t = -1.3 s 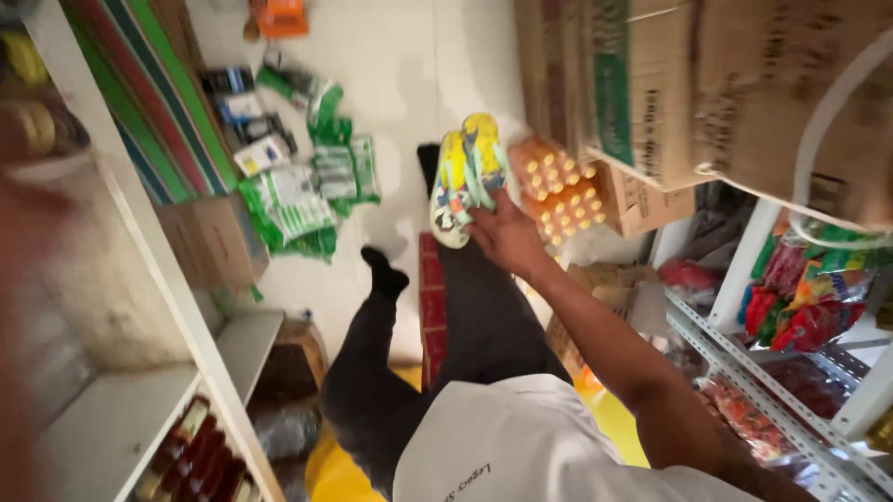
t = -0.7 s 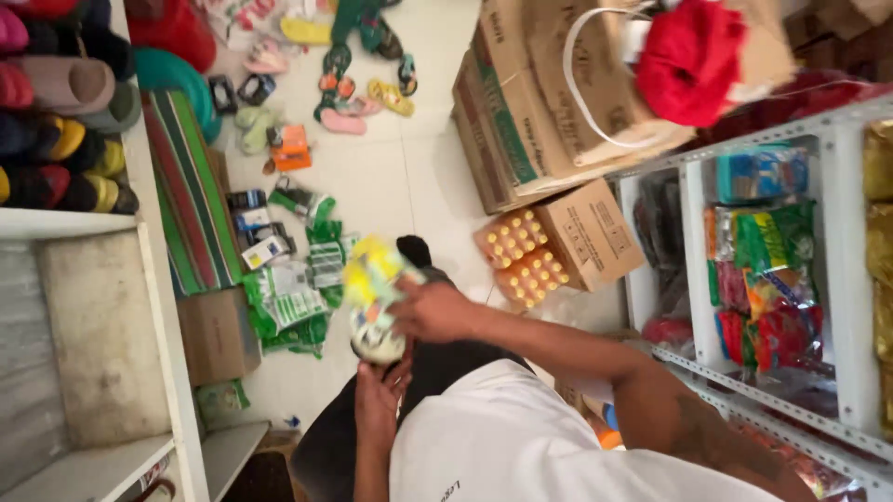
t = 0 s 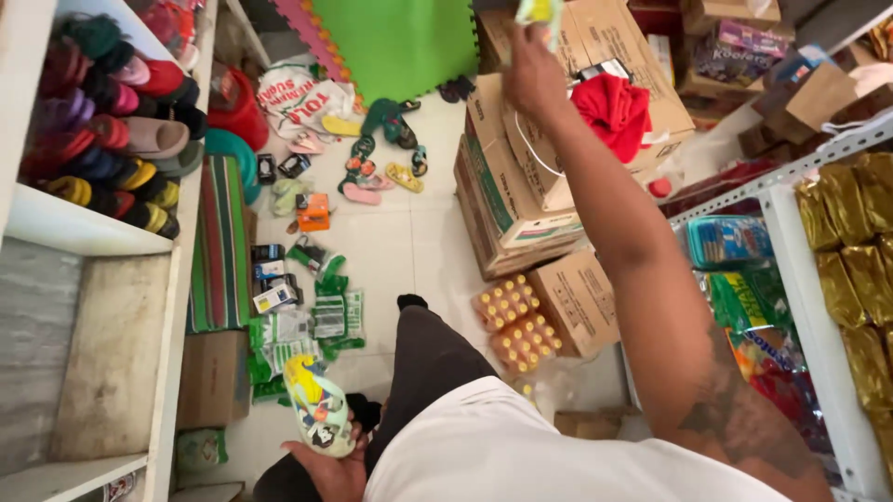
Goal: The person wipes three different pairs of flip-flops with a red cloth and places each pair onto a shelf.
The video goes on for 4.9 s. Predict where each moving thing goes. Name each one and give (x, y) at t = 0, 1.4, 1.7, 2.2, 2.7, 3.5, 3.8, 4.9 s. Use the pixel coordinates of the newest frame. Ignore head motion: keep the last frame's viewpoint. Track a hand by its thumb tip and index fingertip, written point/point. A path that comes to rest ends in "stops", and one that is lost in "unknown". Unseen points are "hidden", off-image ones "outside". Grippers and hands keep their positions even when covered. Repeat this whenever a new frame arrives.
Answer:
yellow and mint cartoon flip-flop: (318, 406) (276, 449) (278, 455) (298, 437) (347, 440) (346, 418) (352, 432) (323, 415)
red cloth: (610, 116) (314, 412) (328, 453) (338, 473) (290, 448) (299, 397) (292, 450) (304, 465)
left hand: (286, 439)/(330, 404) (269, 495)/(295, 441) (273, 492)/(290, 444) (288, 480)/(310, 431) (307, 458)/(342, 423) (321, 440)/(351, 421) (318, 439)/(346, 420) (308, 444)/(328, 417)
right hand: (505, 75)/(504, 31) (346, 348)/(330, 343) (352, 415)/(348, 422) (359, 463)/(338, 419) (335, 435)/(308, 413) (337, 392)/(314, 377) (329, 434)/(304, 419) (338, 459)/(310, 440)

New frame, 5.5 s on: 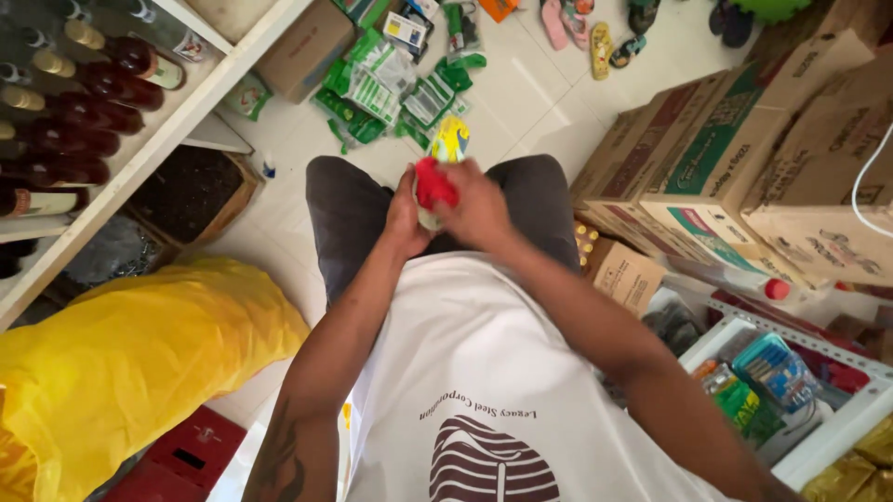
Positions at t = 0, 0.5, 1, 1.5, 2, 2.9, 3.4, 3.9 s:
yellow and mint cartoon flip-flop: (444, 160) (463, 164) (472, 175) (466, 173) (457, 171) (425, 159) (444, 164) (458, 175)
red cloth: (434, 184) (520, 117) (505, 115) (500, 119) (495, 113) (470, 187) (481, 168) (453, 206)
left hand: (409, 169)/(442, 174) (460, 202)/(457, 179) (463, 213)/(468, 191) (460, 216)/(464, 188) (455, 211)/(463, 197) (391, 161)/(433, 158) (410, 163)/(450, 174) (420, 165)/(459, 179)
right hand: (437, 208)/(434, 172) (501, 137)/(509, 114) (498, 135)/(501, 106) (496, 142)/(501, 110) (491, 137)/(499, 106) (474, 218)/(462, 190) (476, 201)/(472, 170) (463, 225)/(455, 202)

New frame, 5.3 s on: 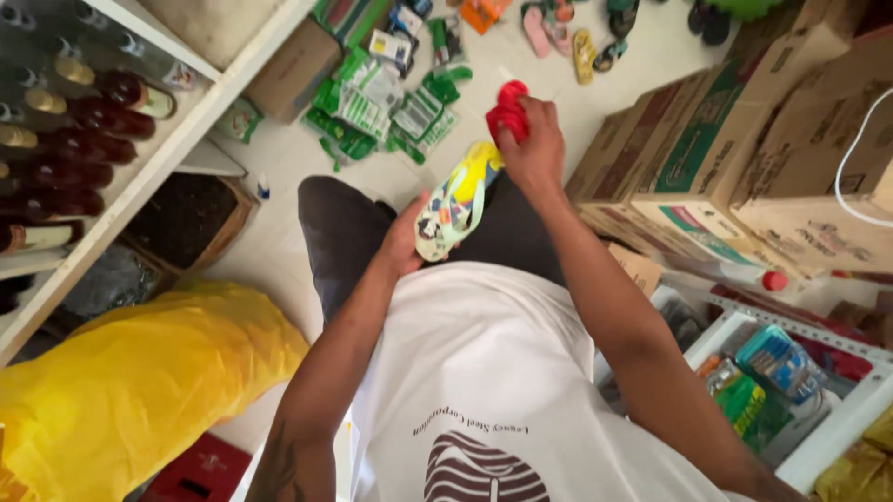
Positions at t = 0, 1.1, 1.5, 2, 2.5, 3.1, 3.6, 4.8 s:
yellow and mint cartoon flip-flop: (456, 201) (412, 196) (420, 206) (416, 199) (418, 190) (418, 203) (419, 203) (424, 198)
red cloth: (508, 113) (439, 182) (415, 168) (411, 160) (433, 156) (407, 157) (412, 174) (464, 186)
left hand: (422, 192)/(456, 204) (426, 204)/(417, 172) (430, 194)/(415, 164) (433, 192)/(414, 163) (439, 193)/(424, 162) (373, 178)/(424, 163) (374, 177)/(422, 165) (394, 172)/(433, 162)
right hand: (500, 133)/(513, 103) (436, 185)/(443, 155) (420, 184)/(428, 149) (425, 173)/(424, 142) (435, 165)/(440, 135) (411, 180)/(410, 146) (417, 194)/(415, 161) (463, 207)/(456, 166)

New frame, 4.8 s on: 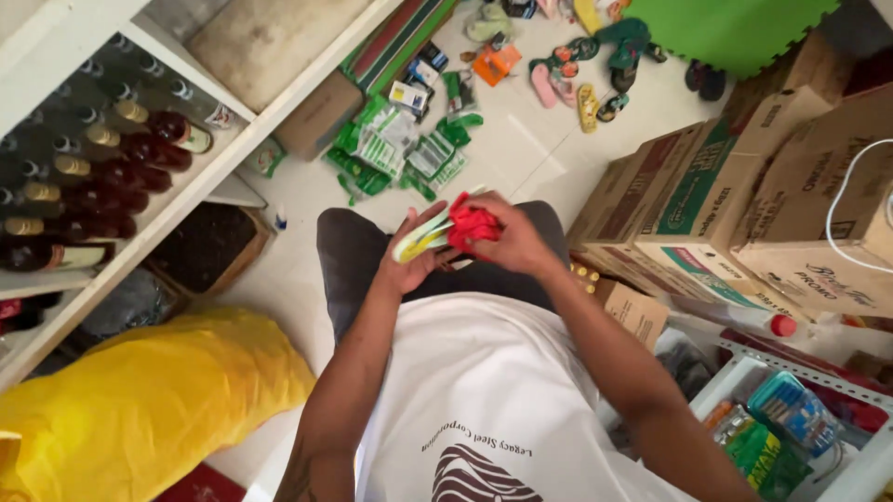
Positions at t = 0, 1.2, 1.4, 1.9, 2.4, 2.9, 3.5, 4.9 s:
yellow and mint cartoon flip-flop: (433, 233) (471, 238) (483, 213) (474, 226) (437, 201) (432, 202) (454, 226) (451, 233)
red cloth: (472, 224) (496, 183) (442, 242) (524, 158) (424, 267) (426, 270) (489, 158) (482, 170)
left hand: (406, 208)/(442, 201) (454, 274)/(461, 255) (454, 270)/(462, 254) (458, 258)/(463, 250) (414, 215)/(449, 222) (415, 222)/(448, 220) (453, 240)/(460, 246) (450, 237)/(464, 244)
right hand: (469, 243)/(465, 205) (493, 202)/(490, 176) (458, 248)/(446, 221) (518, 171)/(525, 145) (434, 271)/(428, 245) (434, 275)/(427, 248) (483, 183)/(484, 157) (479, 188)/(485, 158)

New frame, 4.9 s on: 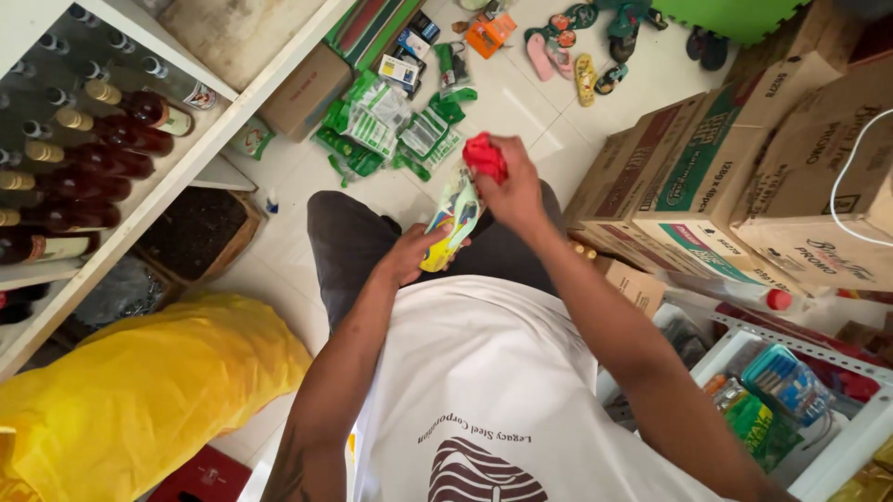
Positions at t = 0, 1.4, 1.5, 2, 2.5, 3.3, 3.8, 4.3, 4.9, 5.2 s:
yellow and mint cartoon flip-flop: (452, 222) (429, 202) (436, 205) (413, 198) (414, 192) (423, 198) (425, 205) (446, 225) (467, 219) (465, 222)
red cloth: (483, 156) (461, 199) (481, 163) (436, 241) (411, 262) (420, 204) (468, 199) (474, 168) (499, 148) (477, 153)
left hand: (451, 226)/(465, 232) (412, 206)/(439, 205) (419, 209)/(448, 213) (401, 206)/(426, 200) (400, 205)/(423, 198) (394, 199)/(432, 201) (408, 207)/(429, 200) (435, 221)/(455, 229) (463, 237)/(469, 226) (462, 232)/(467, 219)
right hand: (480, 175)/(485, 144) (458, 205)/(461, 180) (474, 171)/(480, 148) (437, 252)/(438, 222) (422, 268)/(407, 244) (425, 224)/(415, 194) (466, 219)/(460, 183) (484, 185)/(469, 154) (499, 167)/(496, 132) (480, 161)/(484, 127)

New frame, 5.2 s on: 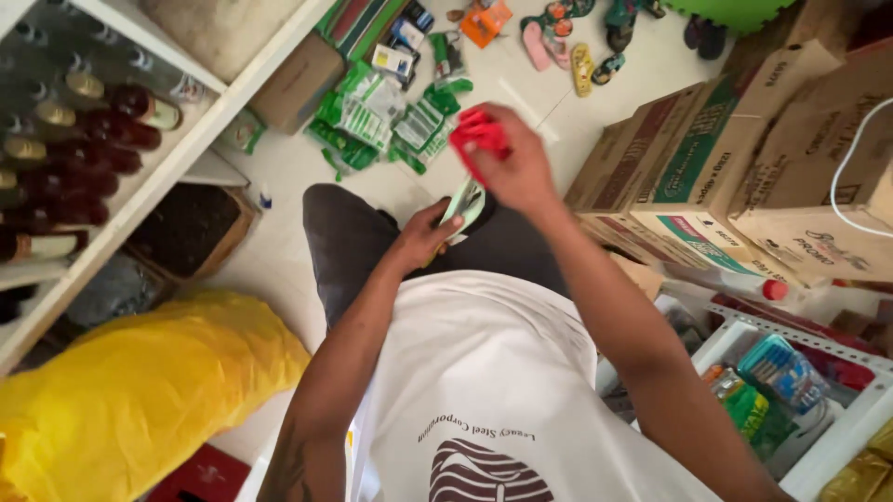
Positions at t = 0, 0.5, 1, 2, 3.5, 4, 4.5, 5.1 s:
yellow and mint cartoon flip-flop: (463, 209) (444, 208) (430, 205) (425, 210) (422, 194) (429, 249) (425, 205) (422, 202)
red cloth: (477, 138) (491, 133) (466, 174) (450, 172) (424, 260) (426, 210) (442, 174) (430, 185)
left hand: (461, 220)/(466, 207) (422, 192)/(464, 207) (409, 185)/(450, 205) (405, 193)/(442, 202) (404, 194)/(436, 201) (440, 226)/(439, 211) (422, 207)/(437, 202) (398, 193)/(436, 199)
right hand: (480, 146)/(484, 111) (486, 124)/(490, 106) (462, 189)/(469, 154) (440, 190)/(442, 164) (432, 267)/(421, 242) (438, 231)/(410, 219) (450, 185)/(453, 154) (431, 204)/(437, 171)

